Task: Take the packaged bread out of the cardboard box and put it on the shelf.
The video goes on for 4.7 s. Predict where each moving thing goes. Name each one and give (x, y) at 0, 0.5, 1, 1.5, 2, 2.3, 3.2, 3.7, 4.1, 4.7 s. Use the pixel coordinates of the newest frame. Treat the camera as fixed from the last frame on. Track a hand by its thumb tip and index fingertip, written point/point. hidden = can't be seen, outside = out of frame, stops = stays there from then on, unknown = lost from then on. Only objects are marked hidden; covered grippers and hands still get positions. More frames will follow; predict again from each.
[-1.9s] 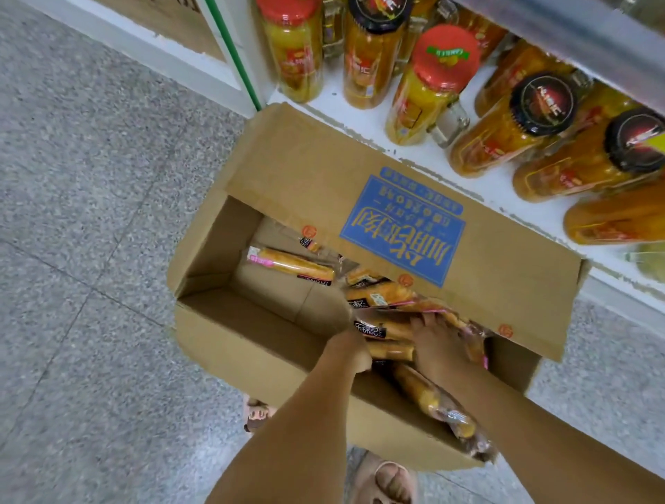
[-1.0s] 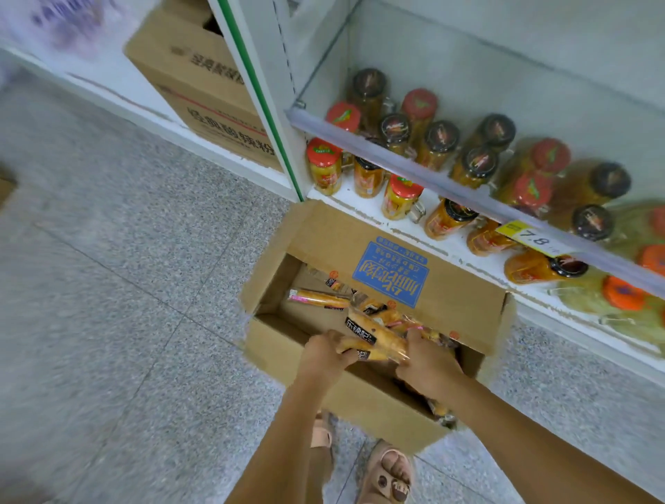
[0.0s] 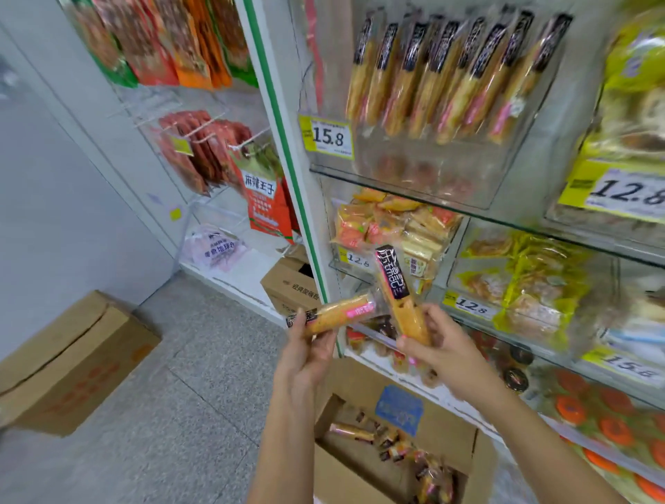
wrapped bread stick: (335, 314) outside outside (468, 32) (478, 35) (478, 34) outside stops
wrapped bread stick: (403, 301) outside outside (498, 55) (500, 52) (504, 54) outside stops
left hand: (306, 308)/(321, 312) (376, 79)/(358, 74) (464, 35)/(440, 23) (501, 51)/(482, 31) (465, 105)/(466, 102) (476, 100)/(466, 102) (426, 135)/(407, 149) (363, 382)/(358, 393) (374, 446)/(369, 447) (398, 436)/(403, 448)
right hand: (394, 339)/(399, 321) (527, 115)/(531, 126) (473, 66)/(502, 55) (524, 40)/(549, 35) (522, 47)/(532, 31) (511, 67)/(535, 20) (457, 91)/(474, 112) (411, 381)/(414, 380) (422, 468)/(421, 455) (408, 464)/(408, 461)

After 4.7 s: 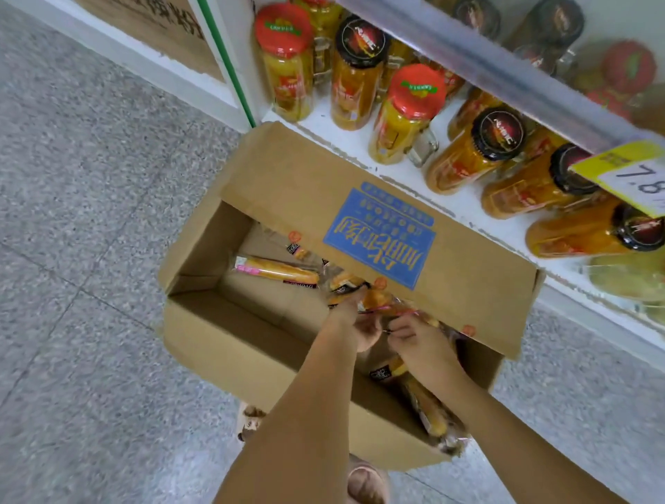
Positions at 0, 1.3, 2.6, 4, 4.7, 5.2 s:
wrapped bread stick: (359, 299) (91, 286) hidden hidden hidden hidden
wrapped bread stick: (407, 330) (289, 349) hidden hidden hidden hidden
left hand: (371, 285)/(379, 305) (198, 331)/(185, 325) unknown
right hand: (388, 336)/(387, 329) (259, 357)/(288, 342) unknown

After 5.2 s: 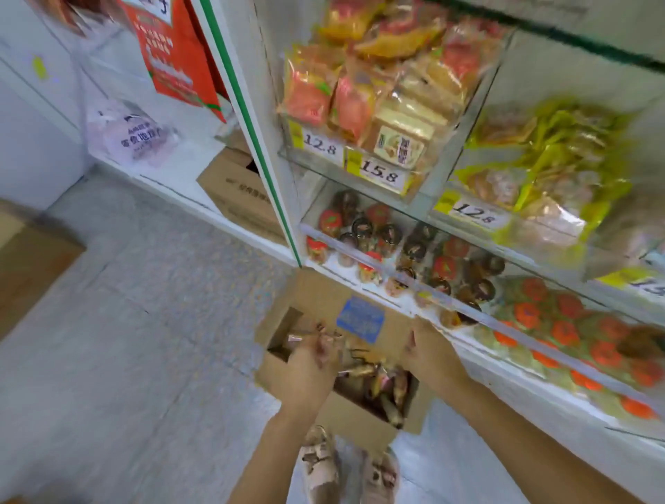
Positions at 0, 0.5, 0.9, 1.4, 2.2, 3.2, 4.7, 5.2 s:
wrapped bread stick: hidden (352, 368) (357, 370) (359, 373) (320, 344) hidden outside outside
wrapped bread stick: hidden (370, 383) (370, 383) (369, 383) (374, 317) hidden outside outside
left hand: (342, 345)/(334, 353) (336, 380)/(333, 375) (339, 376)/(338, 360) (347, 380)/(341, 367) (309, 349)/(285, 335) unknown
right hand: (403, 341)/(409, 335) (384, 383)/(378, 372) (382, 385)/(380, 380) (384, 378)/(381, 365) (379, 343)/(388, 324) unknown

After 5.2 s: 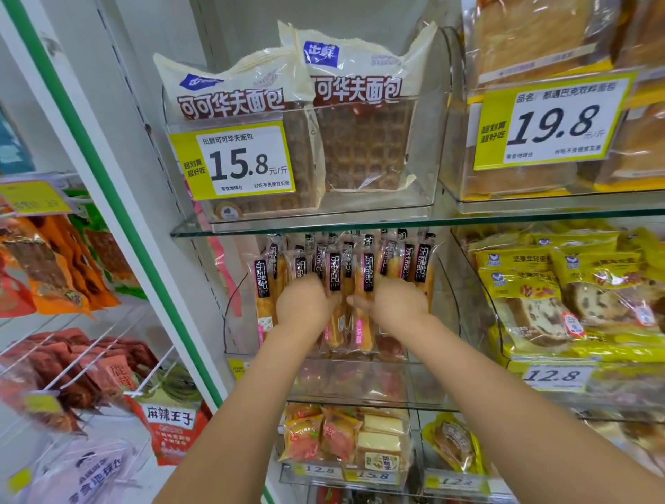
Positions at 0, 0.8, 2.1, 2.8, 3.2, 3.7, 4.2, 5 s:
wrapped bread stick: (365, 298) hidden hidden hidden hidden (389, 310) stops
wrapped bread stick: hidden hidden outside outside outside outside (348, 317) (391, 302)
wrapped bread stick: hidden hidden outside outside outside (431, 474) (462, 293) (421, 305)
left hand: (338, 292)/(322, 295) outside outside outside outside outside (398, 340)/(363, 325) (407, 310)/(384, 300)
right hand: (347, 294)/(381, 291) outside outside outside outside outside (427, 327)/(441, 322) (414, 285)/(436, 258)

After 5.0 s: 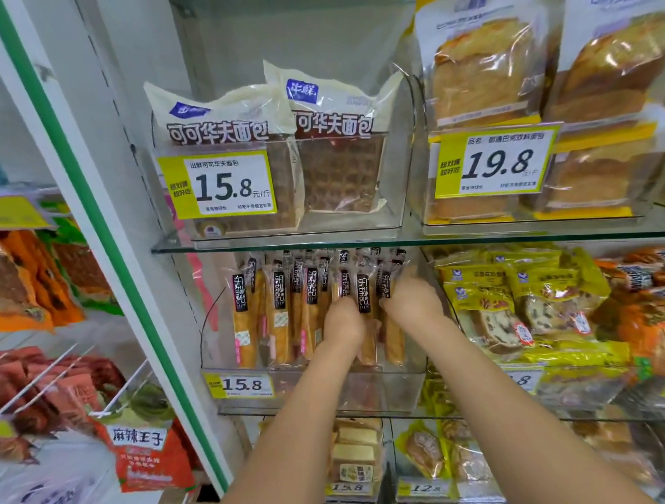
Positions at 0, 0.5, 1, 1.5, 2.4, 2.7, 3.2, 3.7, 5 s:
left hand: (379, 323)/(358, 313) (373, 315)/(347, 305) (367, 331)/(362, 331) outside outside outside outside outside outside
right hand: (386, 299)/(405, 273) (389, 293)/(388, 265) (387, 283)/(388, 259) outside outside outside outside outside outside

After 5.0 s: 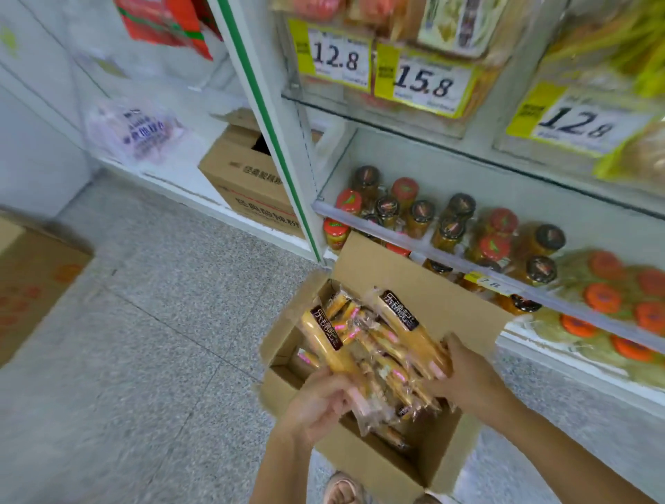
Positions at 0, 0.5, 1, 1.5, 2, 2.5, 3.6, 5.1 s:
wrapped bread stick: (414, 335) outside hidden hidden hidden hidden hidden hidden
left hand: (368, 388)/(369, 374) (579, 250)/(474, 267) unknown

